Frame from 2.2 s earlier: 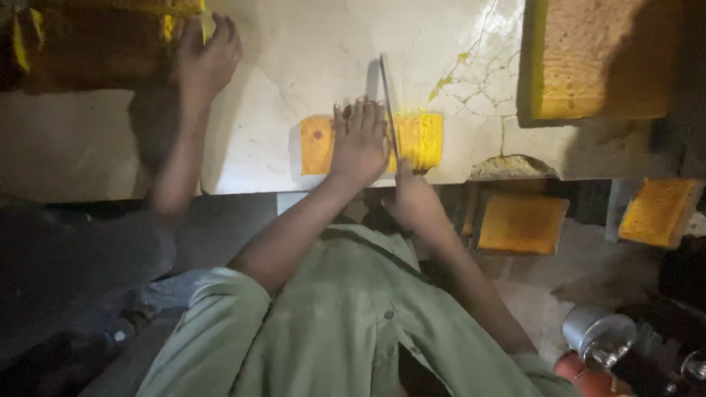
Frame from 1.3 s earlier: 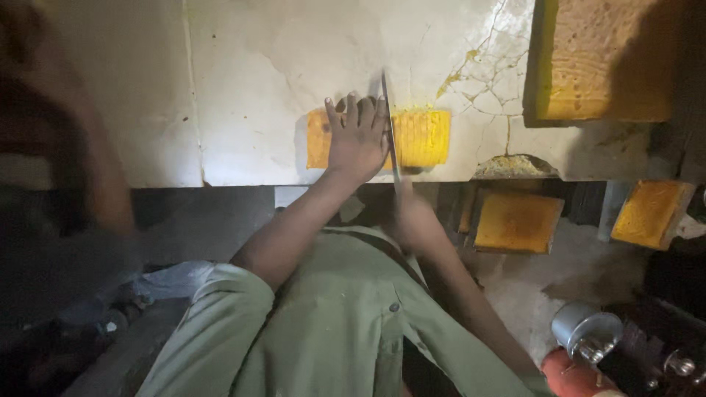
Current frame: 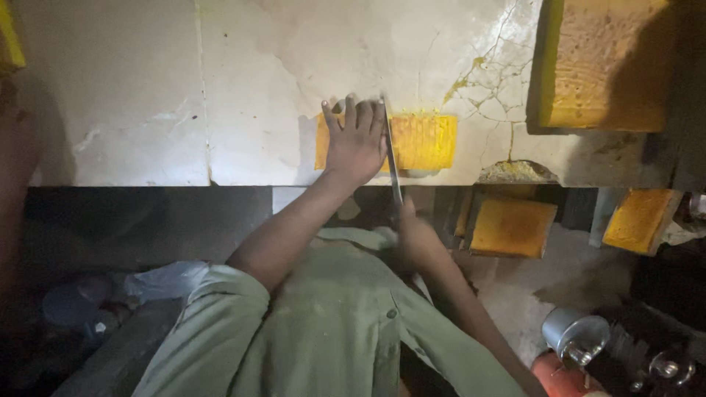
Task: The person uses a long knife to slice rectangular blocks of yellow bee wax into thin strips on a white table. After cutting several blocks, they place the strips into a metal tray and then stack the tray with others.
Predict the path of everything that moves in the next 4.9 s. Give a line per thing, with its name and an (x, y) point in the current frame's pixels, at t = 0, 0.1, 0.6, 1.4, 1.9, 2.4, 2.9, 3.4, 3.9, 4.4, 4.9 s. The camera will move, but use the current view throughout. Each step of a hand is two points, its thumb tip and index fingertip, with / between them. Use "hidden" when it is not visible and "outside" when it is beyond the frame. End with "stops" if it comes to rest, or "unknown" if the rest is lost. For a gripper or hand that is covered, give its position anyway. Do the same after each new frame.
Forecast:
long knife: (394, 168) (397, 185) (388, 150) (386, 178) (373, 107) (375, 114) (370, 152) (376, 182) (362, 141) (355, 96) (356, 130)
left hand: (381, 140)/(377, 101) (382, 141)/(376, 102) (380, 136)/(375, 100) (373, 137)/(367, 99) (368, 135)/(364, 99) (367, 136)/(362, 96) (365, 140)/(358, 100) (360, 137)/(353, 98) (354, 133)/(347, 93) (350, 132)/(344, 94) (347, 133)/(341, 92)
right hand: (384, 231)/(403, 196) (386, 244)/(400, 214) (383, 222)/(403, 181) (382, 247)/(397, 202) (363, 194)/(386, 156) (366, 193)/(386, 152) (374, 216)/(386, 182) (368, 254)/(382, 213) (355, 230)/(375, 183) (349, 180)/(365, 145) (353, 200)/(370, 176)

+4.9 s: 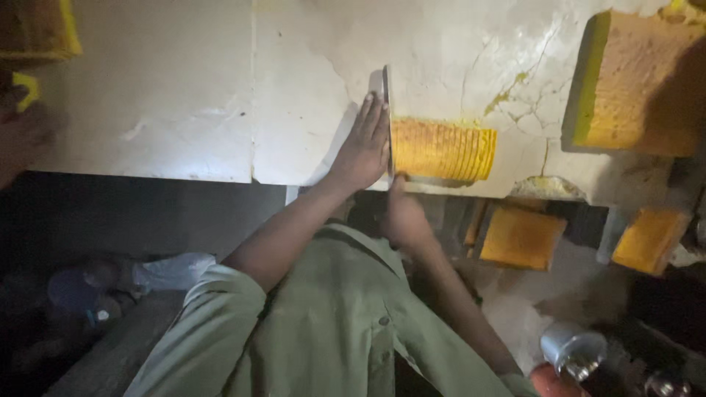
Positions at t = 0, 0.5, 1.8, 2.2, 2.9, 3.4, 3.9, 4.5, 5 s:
long knife: (389, 138) (391, 184) (383, 188) (381, 106) (371, 191) (426, 103) (526, 170) (485, 77) outside
yellow wax block: (426, 149) (426, 149) (426, 149) (427, 146) (428, 149) (423, 146) (423, 146) (422, 145) (281, 60)
left hand: (385, 142)/(383, 101) (383, 140)/(380, 100) (370, 142)/(368, 103) (362, 137)/(357, 98) (361, 141)/(365, 105) (346, 132)/(335, 98) (340, 132)/(329, 89) (388, 162)/(367, 115) (225, 92)/(195, 43)
right hand: (382, 207)/(400, 184) (383, 252)/(398, 217) (365, 263)/(385, 223) (367, 184)/(384, 160) (352, 254)/(369, 233) (390, 185)/(415, 161) (479, 227)/(501, 210) (477, 146)/(487, 143) (349, 53)/(357, 48)

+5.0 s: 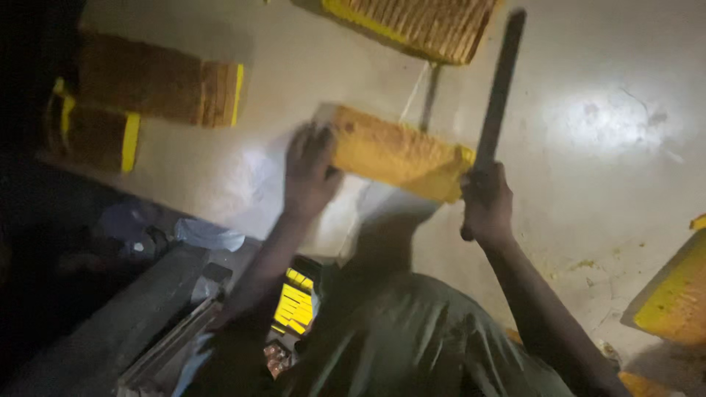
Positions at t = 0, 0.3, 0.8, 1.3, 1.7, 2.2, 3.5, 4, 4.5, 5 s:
long knife: (496, 105) (477, 45) (514, 203) (585, 341) (608, 331) (679, 314) (514, 297) (531, 319) (542, 282) (508, 301)
yellow wax block: (399, 154) (373, 77) (347, 51) stops
yellow wax block: (682, 296) (682, 296) (682, 296) (682, 296) (682, 296) outside (501, 289) (496, 290) (504, 296) (507, 299)
left hand: (339, 170)/(332, 130) (309, 86)/(290, 28) (326, 157)/(298, 122) (524, 316)/(539, 285) (632, 278)/(661, 253) outside (517, 319)/(555, 284) (540, 308)/(562, 278) (534, 316)/(560, 294) (540, 302)/(559, 280)
right hand: (467, 181)/(477, 177) (447, 120)/(454, 109) (492, 273)/(494, 267) (557, 391)/(563, 381) (579, 375)/(589, 367) (627, 341)/(632, 337) (488, 341)/(506, 328) (508, 367)/(523, 351) (496, 337)/(513, 332) (485, 350)/(501, 337)

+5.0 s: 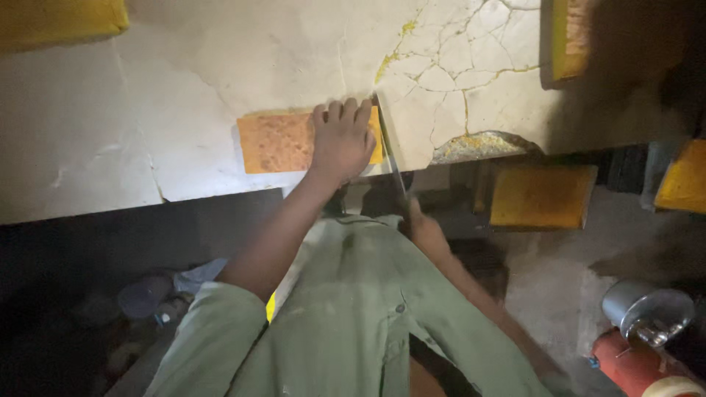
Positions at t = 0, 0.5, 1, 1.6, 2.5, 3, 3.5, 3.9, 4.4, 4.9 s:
long knife: (394, 163) (388, 149) (378, 94) (379, 116) (358, 91) (372, 110) (373, 163) (345, 93) (360, 116) (368, 166)
left hand: (370, 131)/(366, 95) (378, 133)/(369, 96) (373, 129)/(363, 89) (369, 134)/(359, 93) (360, 129)/(349, 89) (358, 134)/(345, 91) (356, 135)/(344, 95) (347, 129)/(336, 90) (347, 131)/(333, 91) (344, 134)/(332, 94)
right hand: (402, 225)/(412, 203) (389, 222)/(406, 190) (379, 180)/(396, 147) (382, 197)/(399, 161) (360, 180)/(380, 144) (377, 190)/(391, 161) (371, 238)/(388, 201) (347, 184)/(366, 151) (362, 190)/(378, 159) (371, 230)/(379, 197)

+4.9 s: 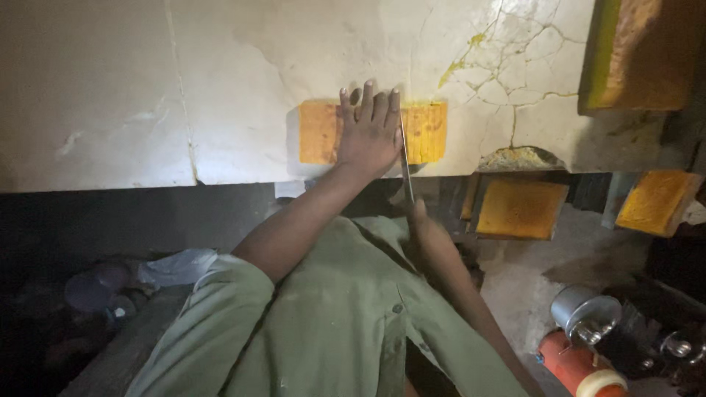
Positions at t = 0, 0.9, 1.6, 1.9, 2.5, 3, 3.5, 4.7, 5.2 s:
long knife: (406, 168) (396, 106) (392, 105) (398, 171) (385, 137) (380, 90) (379, 126) (376, 166) (355, 131)
left hand: (396, 133)/(391, 92) (388, 127)/(381, 86) (383, 126)/(377, 85) (381, 130)/(376, 88) (377, 129)/(370, 87) (373, 124)/(365, 83) (371, 126)/(363, 85) (360, 127)/(351, 86) (350, 122)/(343, 83)
right hand: (403, 231)/(414, 199) (387, 188)/(407, 155) (384, 183)/(402, 151) (392, 251)/(410, 215) (374, 217)/(400, 185) (370, 178)/(389, 144) (383, 198)/(395, 171) (366, 231)/(385, 195) (350, 212)/(370, 165)

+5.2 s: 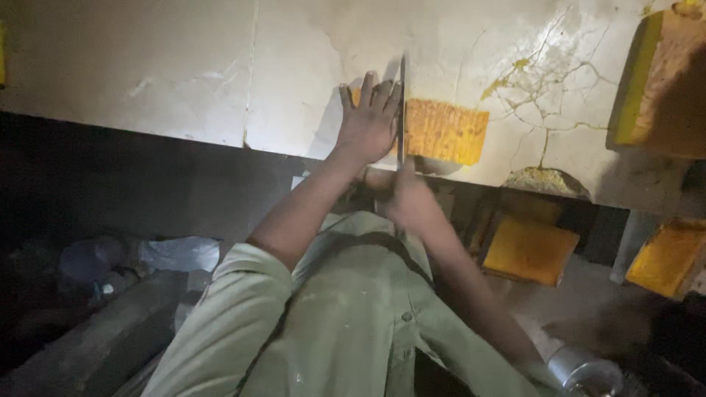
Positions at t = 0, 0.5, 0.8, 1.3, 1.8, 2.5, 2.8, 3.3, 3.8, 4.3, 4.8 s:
long knife: (402, 127) (406, 101) (401, 167) (398, 91) (397, 113) (394, 102) (386, 162) (381, 82) (383, 111) (379, 166) (371, 131)
left hand: (395, 121)/(396, 83) (394, 122)/(394, 84) (395, 126)/(395, 88) (389, 122)/(391, 80) (386, 124)/(388, 83) (380, 119)/(383, 80) (380, 123)/(380, 82) (373, 120)/(375, 77) (372, 119)/(373, 77) (370, 121)/(370, 79) (366, 117)/(368, 77)
right hand: (382, 202)/(409, 161) (386, 174)/(410, 139) (376, 239)/(403, 196) (384, 174)/(401, 148) (380, 184)/(398, 150) (380, 178)/(395, 150) (362, 227)/(386, 196) (365, 170)/(385, 136) (364, 185)/(383, 162) (359, 224)/(380, 195) (352, 208)/(380, 172)

